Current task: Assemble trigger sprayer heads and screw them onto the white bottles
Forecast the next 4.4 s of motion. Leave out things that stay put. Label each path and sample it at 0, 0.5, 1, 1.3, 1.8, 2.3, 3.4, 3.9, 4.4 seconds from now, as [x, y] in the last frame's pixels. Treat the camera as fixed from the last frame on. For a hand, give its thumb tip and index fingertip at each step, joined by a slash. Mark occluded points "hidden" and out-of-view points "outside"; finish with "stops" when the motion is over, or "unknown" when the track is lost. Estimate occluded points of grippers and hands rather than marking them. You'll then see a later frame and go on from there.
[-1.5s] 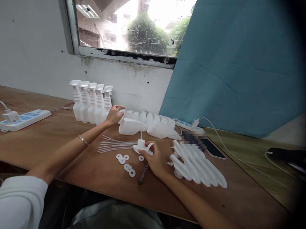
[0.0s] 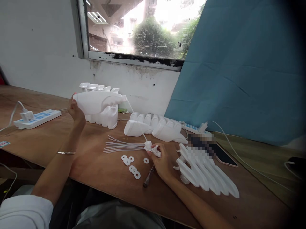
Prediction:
white trigger sprayer head with dip tube: [151, 148] [161, 144] [155, 145] [157, 147] [158, 150] stops
white plastic bottle: [100, 100] [100, 105] [120, 122] [123, 128] [123, 132] stops
right hand: [150, 150]/[152, 149] [159, 145]/[165, 143] [153, 149]/[158, 142] [154, 151]/[158, 143] [150, 153]/[159, 144] [150, 150]/[157, 144] [148, 151]/[153, 145] [150, 149]/[149, 147] [148, 150]/[149, 147]

